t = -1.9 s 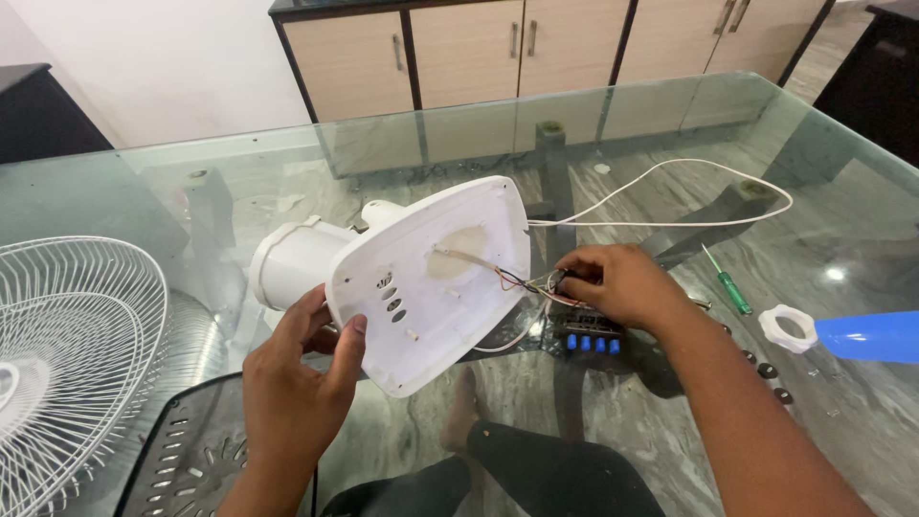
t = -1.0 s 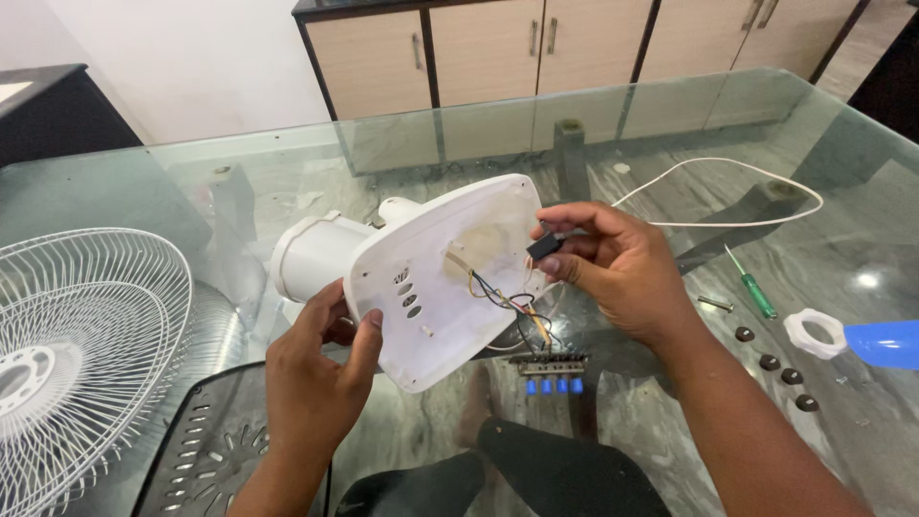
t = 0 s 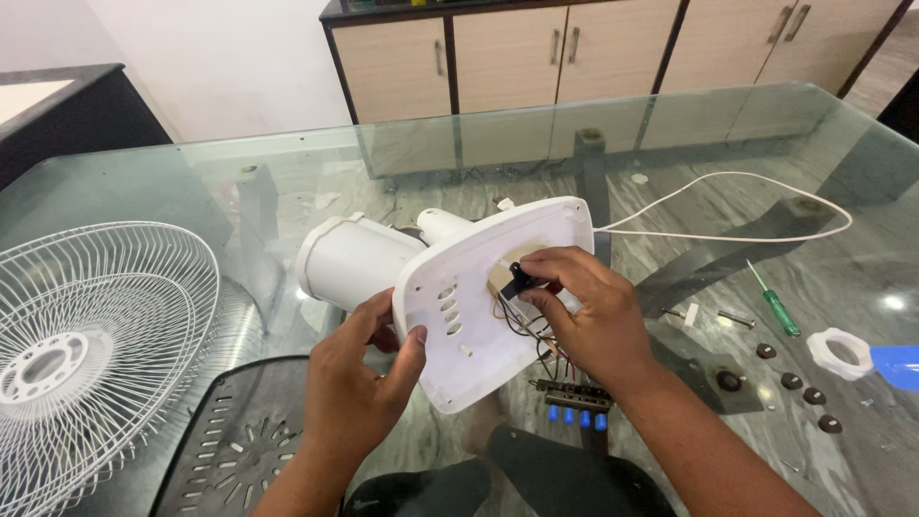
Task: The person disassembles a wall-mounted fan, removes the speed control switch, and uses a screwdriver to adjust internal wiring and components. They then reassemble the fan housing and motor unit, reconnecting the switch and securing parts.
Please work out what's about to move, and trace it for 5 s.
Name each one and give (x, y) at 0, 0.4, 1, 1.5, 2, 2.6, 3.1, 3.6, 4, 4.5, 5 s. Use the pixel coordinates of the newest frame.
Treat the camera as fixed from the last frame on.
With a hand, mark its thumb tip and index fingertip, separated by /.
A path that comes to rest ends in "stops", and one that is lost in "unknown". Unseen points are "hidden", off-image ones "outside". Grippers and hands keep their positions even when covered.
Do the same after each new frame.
white fan base with motor housing: (485, 299) (485, 300) (476, 292) (473, 294) (465, 290) (467, 294) (470, 294) stops
speed switch with blue buttons: (577, 402) (577, 402) (577, 402) (577, 402) (642, 304) (611, 326) (640, 278) (665, 245) (606, 238) (584, 254) (520, 330)
small black capacitor: (518, 280) (526, 277) (556, 272) (645, 253) hidden hidden hidden hidden (592, 285) (578, 296) hidden
left hand: (421, 333)/(400, 291) (422, 334)/(400, 291) (400, 325)/(379, 273) (388, 317)/(374, 273) (388, 316)/(368, 279) (392, 314)/(372, 274) (395, 319)/(375, 280) (411, 327)/(388, 285) (417, 328)/(406, 299) (418, 328)/(407, 310) (403, 319)/(360, 271)
right hand: (519, 295)/(522, 264) (536, 283)/(532, 262) (571, 292)/(573, 263) (651, 268)/(656, 248) (645, 316)/(602, 287) (616, 333)/(612, 309) (649, 254)/(615, 255) (681, 218)/(661, 230) (618, 225)/(603, 227) (584, 249)/(582, 227) (526, 310)/(542, 284)

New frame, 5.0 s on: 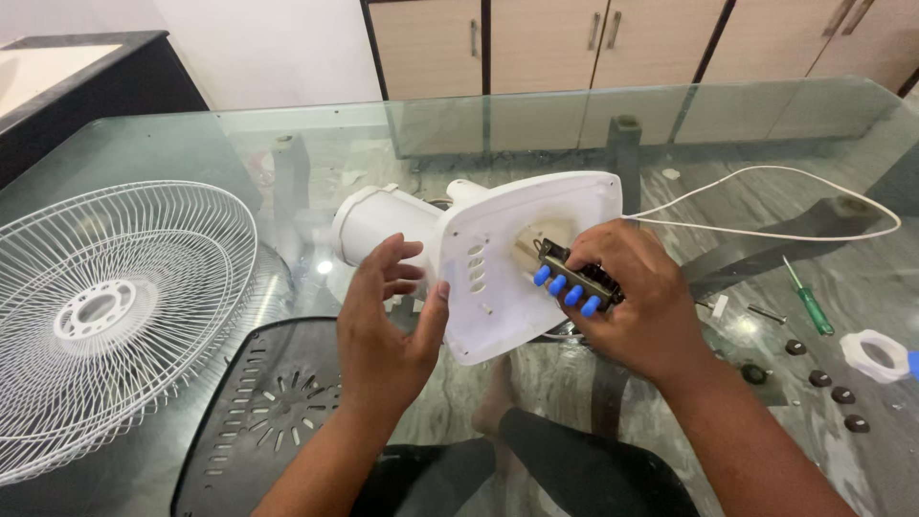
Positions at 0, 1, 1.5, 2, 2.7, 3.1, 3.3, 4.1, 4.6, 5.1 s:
white fan base with motor housing: (514, 261) (506, 252) (506, 252) (506, 252) (524, 259) (527, 260) (527, 260) (532, 260) (534, 257) (526, 264)
speed switch with blue buttons: (577, 280) (512, 315) (506, 313) (506, 302) (498, 297) (498, 297) (498, 298) (503, 300) (510, 297) (515, 296)
left hand: (438, 290)/(401, 241) (510, 337)/(482, 284) (499, 332)/(479, 289) (440, 300)/(397, 267) (464, 322)/(469, 281) (476, 333)/(474, 289) (479, 334)/(474, 284) (486, 343)/(479, 287) (492, 349)/(481, 288) (467, 319)/(428, 257)
right hand: (557, 290)/(575, 264) (507, 330)/(505, 277) (520, 336)/(507, 279) (507, 326)/(524, 298) (506, 300)/(510, 274) (507, 302)/(513, 277) (506, 300)/(514, 274) (510, 299)/(518, 279) (517, 298)/(525, 277) (527, 299)/(526, 275)

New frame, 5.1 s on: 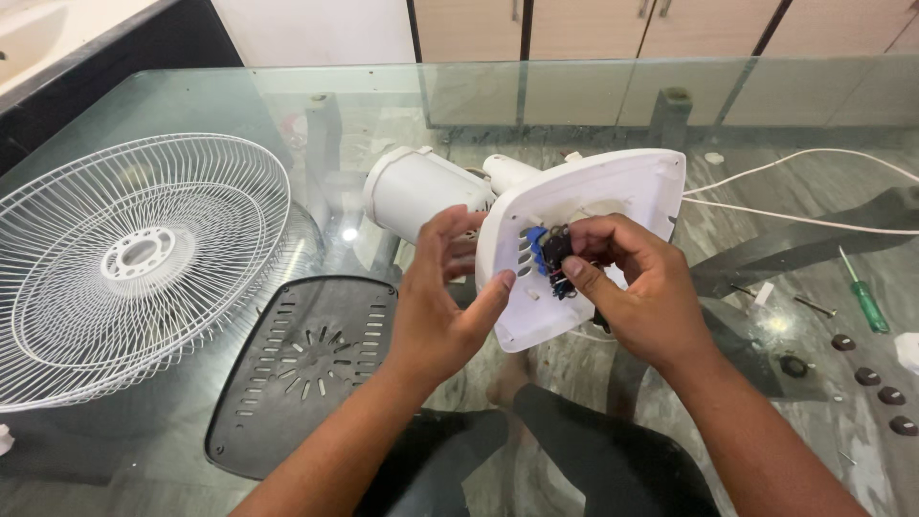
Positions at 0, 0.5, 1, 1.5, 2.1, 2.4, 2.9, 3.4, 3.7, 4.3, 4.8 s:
white fan base with motor housing: (572, 223) (566, 222) (566, 222) (566, 222) (566, 222) (566, 222) (533, 216) (542, 210) (543, 208) (555, 220) (551, 230)
speed switch with blue buttons: (553, 258) (538, 288) (538, 309) (532, 312) (596, 341) (611, 343) (694, 297) (691, 280) (692, 273) (714, 213) (745, 266)
small black capacitor: hidden hidden (606, 311) (569, 328) (565, 275) (563, 274) (638, 259) hidden hidden hidden (677, 277)
left hand: (502, 278)/(467, 211) (561, 314)/(539, 282) (539, 302)/(522, 301) (557, 312)/(514, 320) (585, 344)/(539, 298) (588, 351)/(553, 287) (494, 283)/(456, 225) (489, 266)/(461, 220) (488, 268)/(465, 224) (491, 279)/(458, 254) (429, 217)/(433, 230)
right hand: (564, 263)/(566, 239) (558, 305)/(545, 297) (629, 280)/(597, 240) (574, 299)/(571, 279) (578, 278)/(601, 262) (586, 282)/(609, 261) (703, 249)/(657, 206) (673, 241)/(668, 218) (680, 230)/(663, 216) (716, 193)/(713, 149) (733, 198)/(736, 202)

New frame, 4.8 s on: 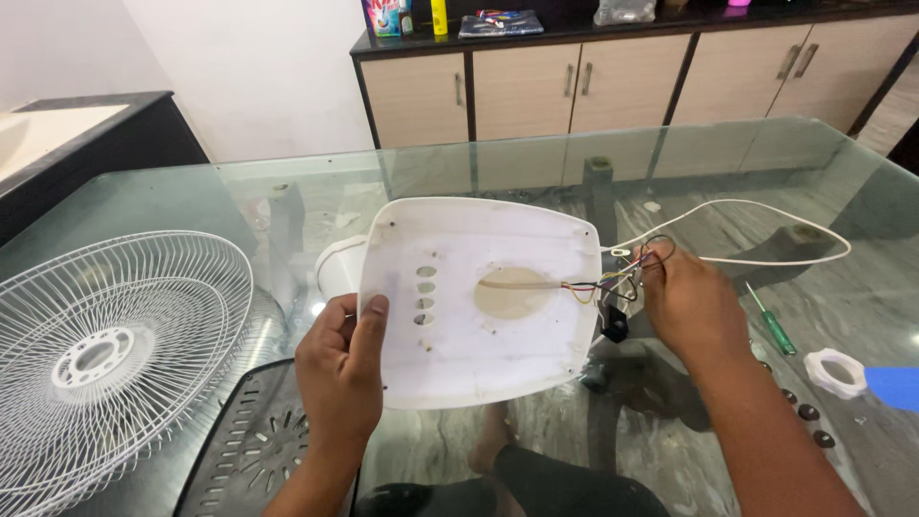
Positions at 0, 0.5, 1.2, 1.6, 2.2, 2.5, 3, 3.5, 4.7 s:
white fan base with motor housing: (477, 302) (440, 277) (439, 277) (446, 282) (445, 277) (442, 274) (464, 282) (458, 283) (484, 293)
speed switch with blue buttons: (657, 312) (691, 353) (702, 282) (714, 277) (683, 285) (547, 401) (405, 458) (444, 399) (573, 275)
small black capacitor: (613, 325) (592, 346) (605, 298) (607, 306) (585, 344) (439, 387) (425, 396) hidden hidden
left hand: (377, 296)/(384, 307) (334, 284)/(363, 302) (333, 284)/(361, 307) (344, 284)/(368, 306) (339, 282)/(364, 320) (331, 287)/(359, 322) (356, 294)/(369, 339) (345, 298)/(373, 326) (395, 305)/(399, 342)
right hand: (644, 252)/(649, 254) (652, 302)/(659, 350) (725, 255)/(673, 265) (691, 303)/(682, 275) (694, 236)/(668, 289) (556, 331)/(511, 363) (446, 418)/(375, 439) (471, 416)/(446, 382) (577, 292)/(585, 286)

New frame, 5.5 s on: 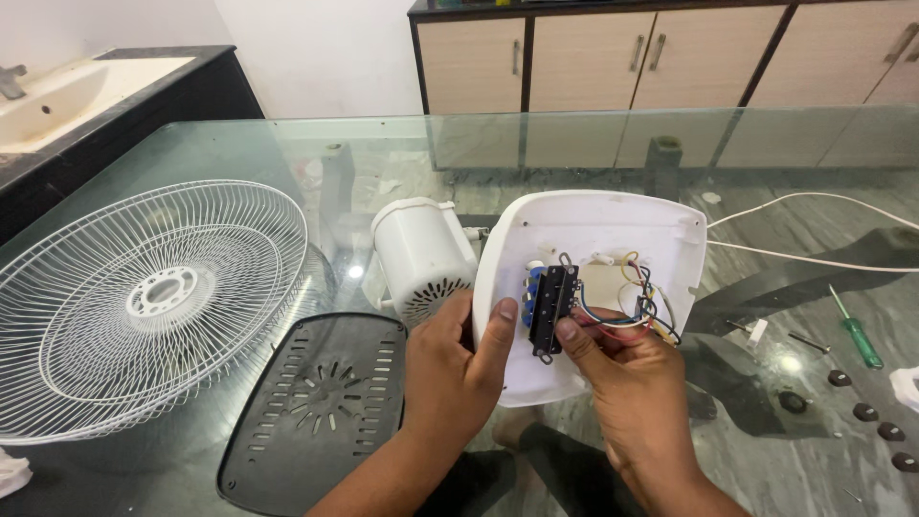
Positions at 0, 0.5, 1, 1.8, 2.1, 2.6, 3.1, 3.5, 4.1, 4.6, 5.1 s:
white fan base with motor housing: (586, 280) (591, 286) (594, 293) (592, 301) (580, 305) (558, 295) (529, 276) (526, 269) (530, 271) (532, 277) (550, 293)
speed switch with blue buttons: (549, 307) (555, 307) (558, 310) (546, 312) (536, 311) (507, 301) (477, 283) (472, 279) (477, 279) (479, 283) (500, 294)
small black capacitor: hidden hidden hidden hidden hidden hidden (561, 339) (553, 333) (650, 275) (666, 281) (614, 288)
left hand: (509, 303)/(497, 318) (523, 312)/(506, 326) (533, 321)/(511, 333) (510, 316)/(499, 333) (528, 325)/(505, 316) (508, 312)/(489, 308) (477, 289)/(467, 284) (473, 286)/(464, 281) (478, 285)/(465, 280) (480, 289)/(467, 284) (499, 303)/(482, 300)
right hand: (565, 328)/(569, 313) (569, 328)/(575, 312) (569, 324)/(574, 312) (557, 331)/(557, 331) (544, 332)/(543, 333) (525, 346)/(522, 350) (659, 298)/(657, 290) (565, 350)/(579, 321) (641, 284)/(649, 267) (645, 280)/(666, 262) (617, 301)/(626, 270)

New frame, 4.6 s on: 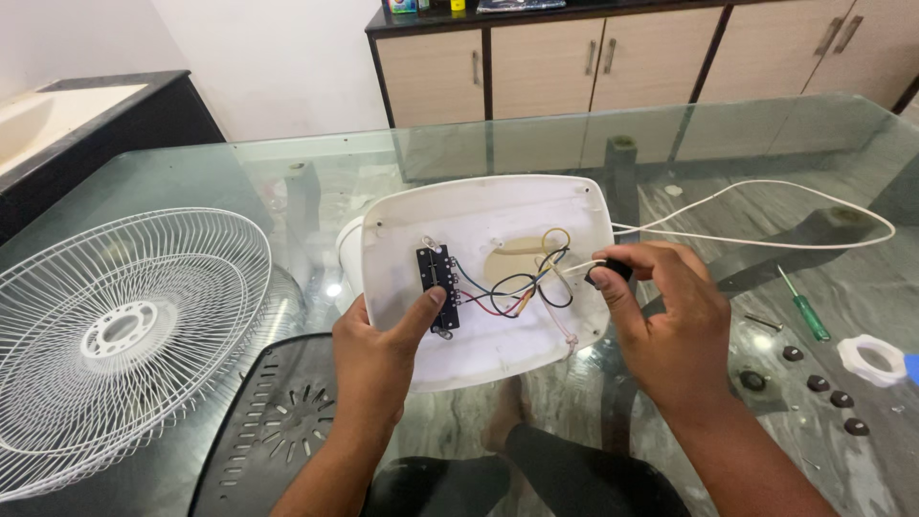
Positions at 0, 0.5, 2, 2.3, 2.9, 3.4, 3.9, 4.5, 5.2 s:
white fan base with motor housing: (488, 279) (506, 292) (467, 268) (481, 278) (490, 282) (485, 278) (493, 285) (508, 276) (476, 272)
speed switch with blue buttons: (437, 289) (457, 298) (415, 279) (428, 285) (432, 289) (429, 286) (436, 293) (455, 287) (428, 300)
small black capacitor: (610, 271) (564, 282) (542, 263) stops
left hand: (436, 295)/(426, 290) (456, 307)/(440, 305) (414, 286)/(409, 283) (427, 294)/(419, 290) (429, 292)/(420, 285) (430, 295)/(424, 289) (435, 298)/(426, 293) (450, 299)/(441, 299) (439, 315)/(416, 272)
right hand: (592, 272)/(610, 253) (569, 294)/(574, 264) (580, 296)/(583, 273) (618, 260)/(630, 242) (629, 251)/(635, 238) (633, 260)/(626, 249) (649, 265)/(637, 252) (468, 490)/(484, 441) (514, 497)/(521, 425)

